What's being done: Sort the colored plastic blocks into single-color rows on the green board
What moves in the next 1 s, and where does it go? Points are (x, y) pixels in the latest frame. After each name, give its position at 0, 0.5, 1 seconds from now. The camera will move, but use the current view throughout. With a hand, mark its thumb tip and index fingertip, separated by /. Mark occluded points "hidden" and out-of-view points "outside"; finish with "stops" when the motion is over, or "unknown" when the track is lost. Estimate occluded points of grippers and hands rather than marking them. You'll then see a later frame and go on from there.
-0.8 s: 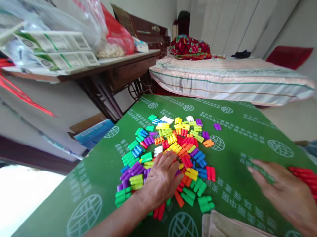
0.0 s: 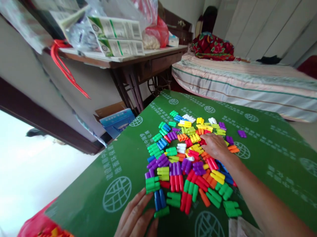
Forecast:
red plastic block: (204, 140) (211, 139) (265, 187)
right hand: (204, 144)/(201, 139) (211, 144)/(210, 132) (264, 196)/(268, 177)

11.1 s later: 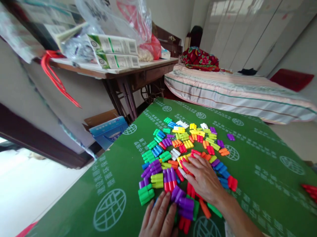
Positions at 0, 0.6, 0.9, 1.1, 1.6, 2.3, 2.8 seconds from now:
left hand: (169, 221)/(174, 205) (171, 227)/(176, 212) (172, 229)/(177, 213) (173, 234)/(178, 215) outside/(182, 232) outside/(187, 228) (179, 230)/(180, 209)
right hand: (186, 172)/(181, 164) (201, 211)/(193, 205) (208, 221)/(201, 221) (210, 227)/(203, 227) (209, 233)/(200, 234) (205, 232)/(197, 228) (205, 230)/(198, 233)

